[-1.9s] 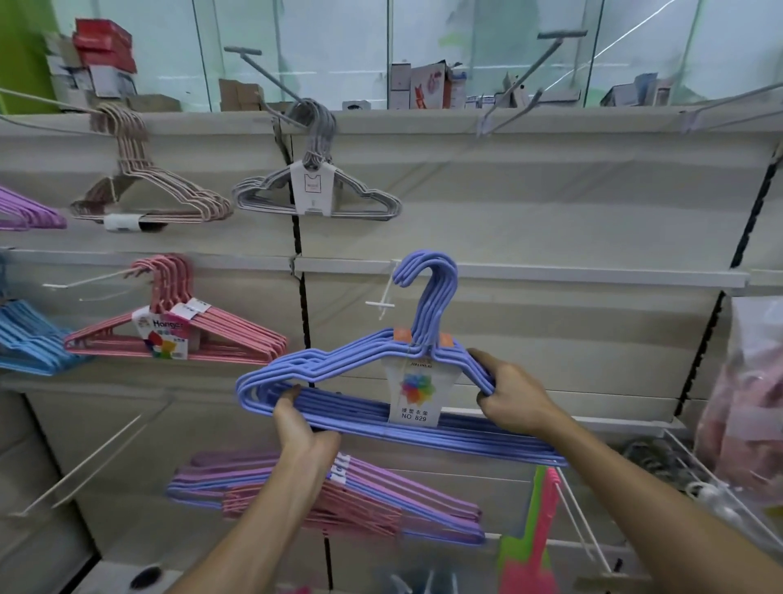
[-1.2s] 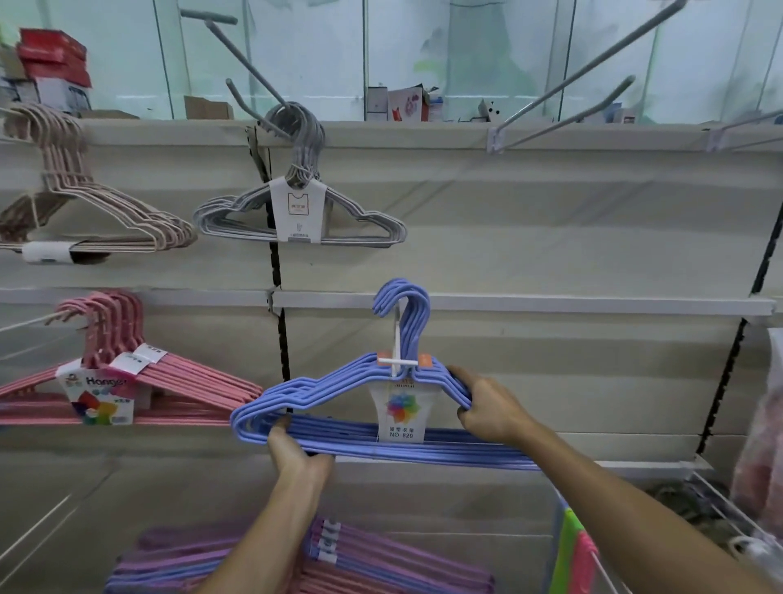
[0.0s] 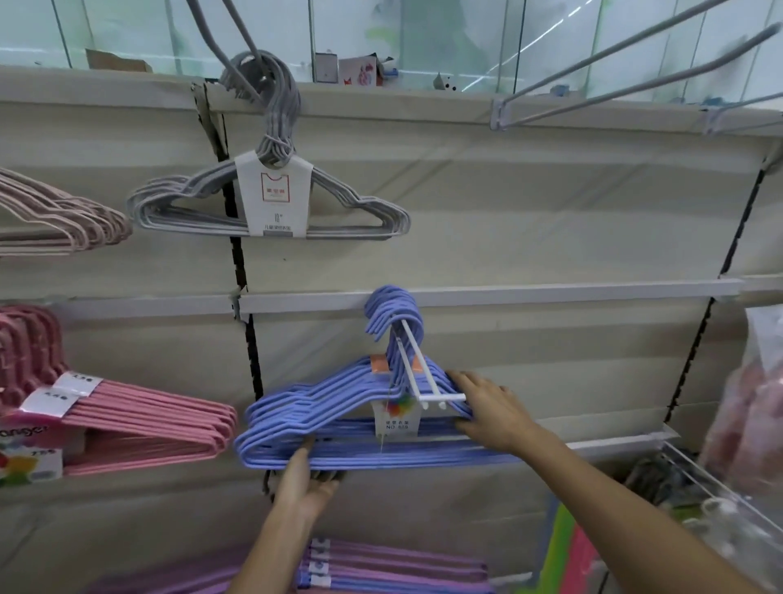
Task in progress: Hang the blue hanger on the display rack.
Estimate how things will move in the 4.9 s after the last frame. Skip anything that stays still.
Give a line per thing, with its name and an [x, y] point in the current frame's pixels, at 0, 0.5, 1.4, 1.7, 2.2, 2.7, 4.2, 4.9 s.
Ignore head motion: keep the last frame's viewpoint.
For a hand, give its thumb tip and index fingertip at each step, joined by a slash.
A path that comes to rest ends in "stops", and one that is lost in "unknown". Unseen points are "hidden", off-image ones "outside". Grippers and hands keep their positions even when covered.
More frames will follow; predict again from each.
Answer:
thick bundle of blue hangers: [391, 414] [404, 430] [452, 440] stops
left hand: [322, 432]/[322, 435] [368, 489]/[381, 492] outside outside outside outside outside outside
right hand: [449, 418]/[447, 370] [508, 450]/[503, 407] outside outside outside outside outside outside

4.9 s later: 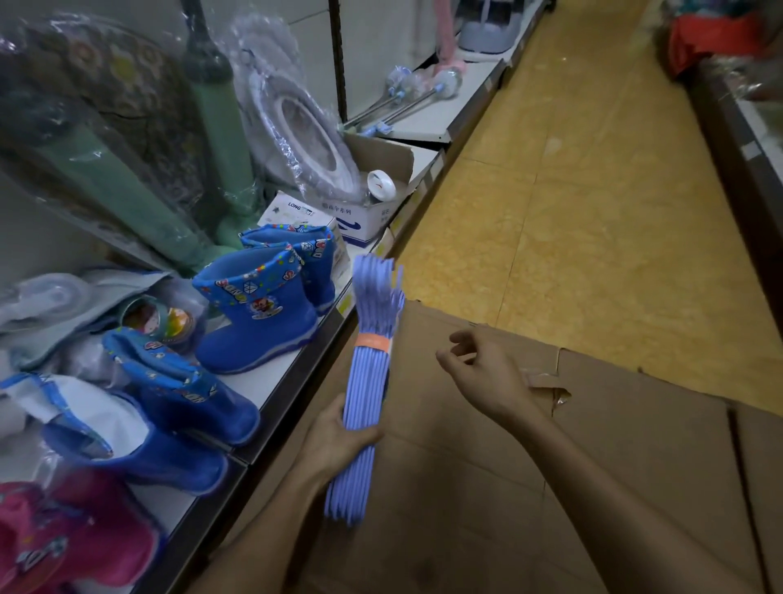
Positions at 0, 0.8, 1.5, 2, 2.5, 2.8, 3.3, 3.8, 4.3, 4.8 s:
thin bundle of blue hangers: [369, 377] [495, 356] [680, 85] hidden hidden hidden hidden hidden hidden hidden
left hand: [379, 430]/[369, 404] [513, 480]/[516, 437] [722, 90]/[703, 182] unknown
right hand: [440, 345]/[451, 335] [516, 323]/[535, 334] outside unknown

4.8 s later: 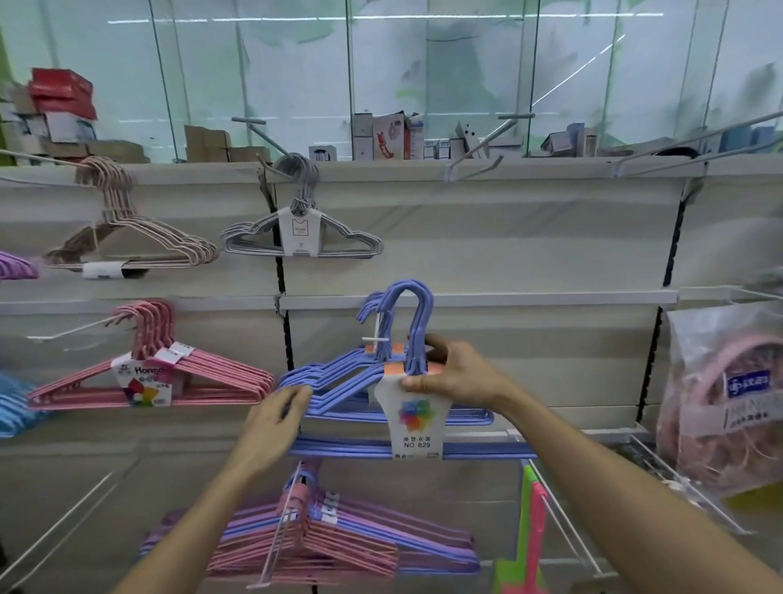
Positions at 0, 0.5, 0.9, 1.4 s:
thin bundle of blue hangers: [416, 416] [399, 399] [383, 402] [386, 402]
right hand: [402, 381]/[407, 347] [386, 372]/[396, 341] [371, 377]/[383, 349] [374, 381]/[384, 360]

